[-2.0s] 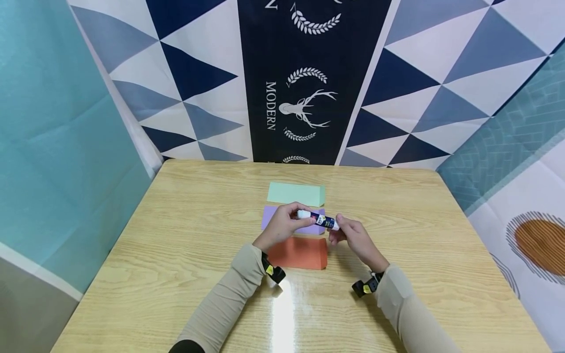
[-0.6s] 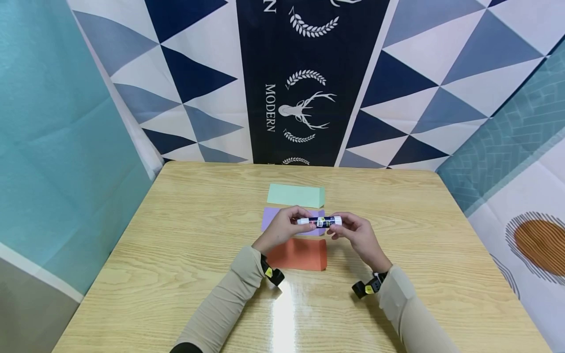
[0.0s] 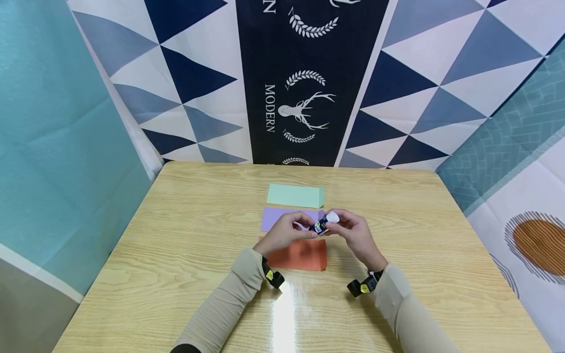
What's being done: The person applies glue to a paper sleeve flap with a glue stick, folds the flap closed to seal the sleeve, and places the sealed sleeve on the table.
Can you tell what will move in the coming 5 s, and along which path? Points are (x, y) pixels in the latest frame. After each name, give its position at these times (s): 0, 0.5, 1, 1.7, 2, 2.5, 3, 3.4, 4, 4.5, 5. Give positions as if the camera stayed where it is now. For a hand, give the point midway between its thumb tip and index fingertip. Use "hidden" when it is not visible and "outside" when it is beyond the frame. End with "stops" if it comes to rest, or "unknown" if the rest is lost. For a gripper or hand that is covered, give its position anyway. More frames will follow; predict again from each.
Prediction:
black and white glue stick: (323, 225) (324, 226) (326, 227) (328, 227) (328, 227) (325, 232) (321, 233) (321, 238) (324, 248) (318, 247) (319, 238)
left hand: (325, 230) (327, 233) (318, 236) (316, 255) (314, 252) stops
right hand: (334, 220) (330, 226) (333, 226) (334, 226) (334, 226) (330, 232) (327, 235) (326, 240) (328, 250) (324, 246) (324, 240)

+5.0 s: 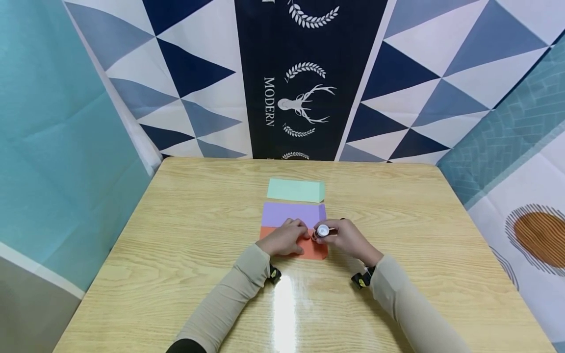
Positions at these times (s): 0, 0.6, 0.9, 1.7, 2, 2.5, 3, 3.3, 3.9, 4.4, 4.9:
black and white glue stick: (320, 233) (319, 232) (318, 234) (323, 229) (319, 228) (323, 248) (321, 230) (320, 234) (323, 248) (330, 234) (333, 229)
right hand: (325, 235) (323, 235) (322, 237) (327, 232) (323, 231) (327, 254) (326, 232) (325, 235) (329, 251) (335, 234) (337, 230)

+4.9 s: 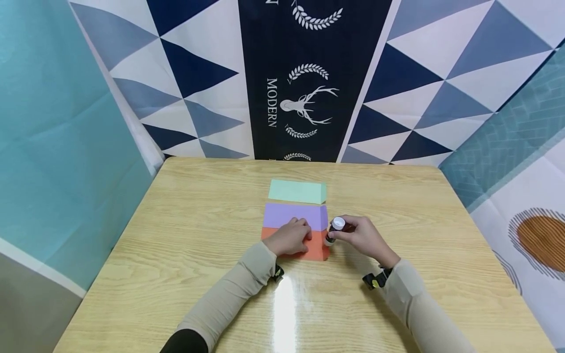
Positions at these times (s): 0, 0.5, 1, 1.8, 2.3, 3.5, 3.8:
black and white glue stick: (335, 230) (337, 228) (339, 227) (348, 226) stops
left hand: (318, 246) (320, 245) (325, 243) (337, 240) (341, 243) (332, 243) (329, 247)
right hand: (338, 232) (341, 229) (343, 227) (351, 226) stops

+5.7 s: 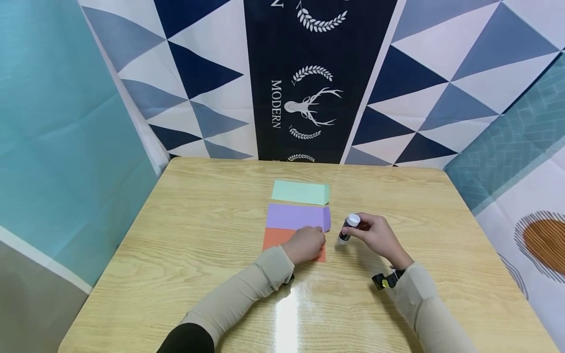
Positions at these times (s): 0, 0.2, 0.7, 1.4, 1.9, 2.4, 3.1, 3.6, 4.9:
left hand: (327, 248) (329, 256) (329, 250) (329, 255) (327, 245) (329, 249) (329, 246) (330, 253) (319, 219)

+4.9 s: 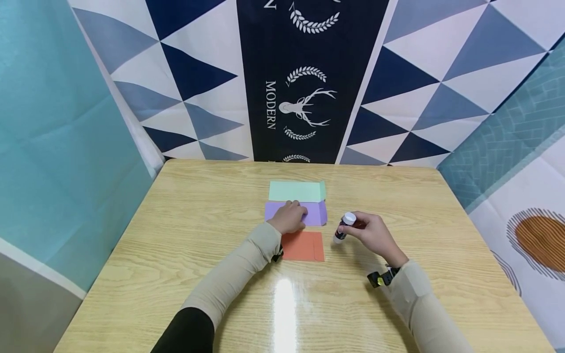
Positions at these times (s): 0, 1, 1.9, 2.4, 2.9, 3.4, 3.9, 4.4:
black and white glue stick: (344, 227) (341, 215) (322, 200) (320, 203) (321, 213) (326, 204) (320, 205) (324, 216)
right hand: (348, 227) (344, 214) (328, 202) (327, 204) (327, 214) (330, 206) (326, 206) (329, 218)

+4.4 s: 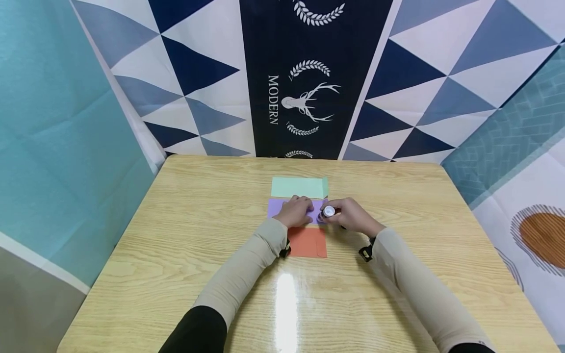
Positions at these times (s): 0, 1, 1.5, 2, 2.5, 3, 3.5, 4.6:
black and white glue stick: (327, 213) (323, 203) (327, 212) (325, 199) (324, 207) (330, 206) (322, 199) (334, 209)
right hand: (332, 215) (328, 205) (332, 214) (330, 200) (328, 211) (333, 208) (327, 200) (339, 211)

